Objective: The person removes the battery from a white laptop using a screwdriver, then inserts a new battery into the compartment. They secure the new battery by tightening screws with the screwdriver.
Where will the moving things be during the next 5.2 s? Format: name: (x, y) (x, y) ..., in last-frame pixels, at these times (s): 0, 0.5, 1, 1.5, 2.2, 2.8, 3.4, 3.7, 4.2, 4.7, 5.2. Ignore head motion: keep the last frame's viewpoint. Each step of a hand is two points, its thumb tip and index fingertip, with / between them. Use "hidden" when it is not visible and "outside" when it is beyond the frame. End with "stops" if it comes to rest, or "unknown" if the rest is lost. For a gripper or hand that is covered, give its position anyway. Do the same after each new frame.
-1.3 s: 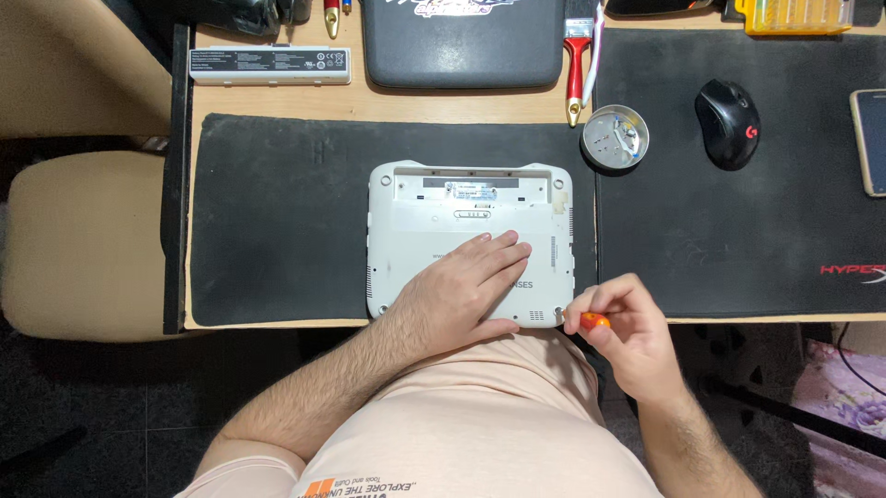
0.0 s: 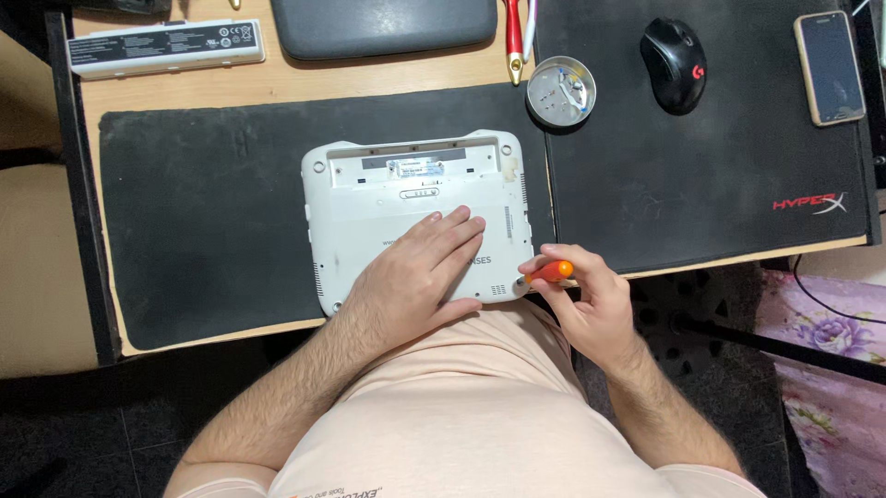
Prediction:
orange-handled screwdriver: (551, 273) (580, 256) (629, 133) (612, 143) (525, 295) (503, 302) (500, 302) (500, 307) (507, 305) (499, 305) (501, 311)
left hand: (484, 306)/(484, 237) (484, 305)/(483, 236) (485, 307)/(483, 237) (483, 313)/(478, 249) (378, 302)/(365, 271) stops
right hand: (531, 279)/(542, 246) (590, 258)/(601, 230) (596, 122)/(603, 113) (570, 145)/(604, 123) (511, 305)/(554, 287) (488, 311)/(511, 309) (503, 314)/(500, 303) (509, 318)/(505, 288) (503, 313)/(498, 309) (508, 309)/(486, 297) (497, 319)/(484, 318)

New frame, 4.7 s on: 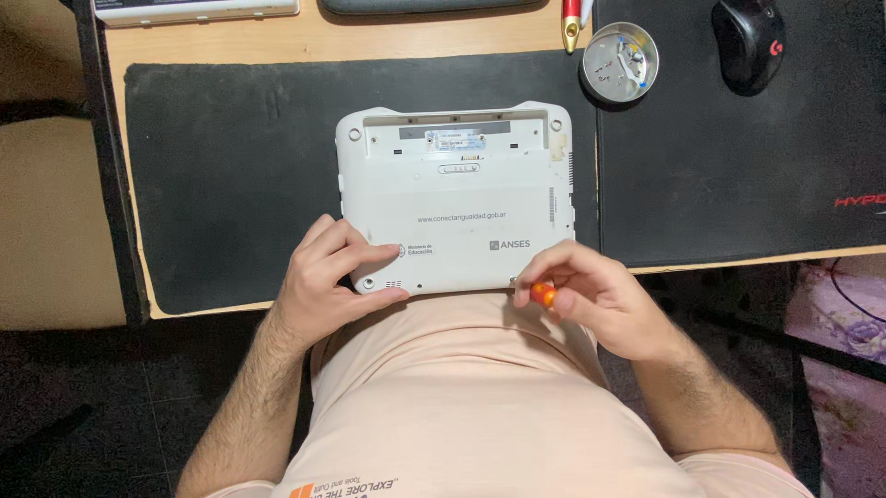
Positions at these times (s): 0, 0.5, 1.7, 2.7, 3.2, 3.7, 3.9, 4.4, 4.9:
orange-handled screwdriver: (540, 292) (544, 299) (553, 297) (568, 268) (717, 85) (703, 152) (669, 191) stops
left hand: (408, 283)/(398, 248) (410, 283)/(398, 248) (407, 282)/(397, 245) (407, 281)/(397, 246) (400, 286)/(385, 260) (331, 224)/(331, 199) (358, 216)/(324, 157) (340, 229)/(326, 149) (331, 271)/(321, 184)
right hand: (550, 297)/(525, 282) (541, 307)/(523, 305) (543, 330)/(549, 297) (551, 273)/(558, 255) (666, 72)/(689, 72) (688, 130)/(654, 135) (682, 182)/(647, 153) (681, 183)/(650, 149) (688, 180)/(653, 145)

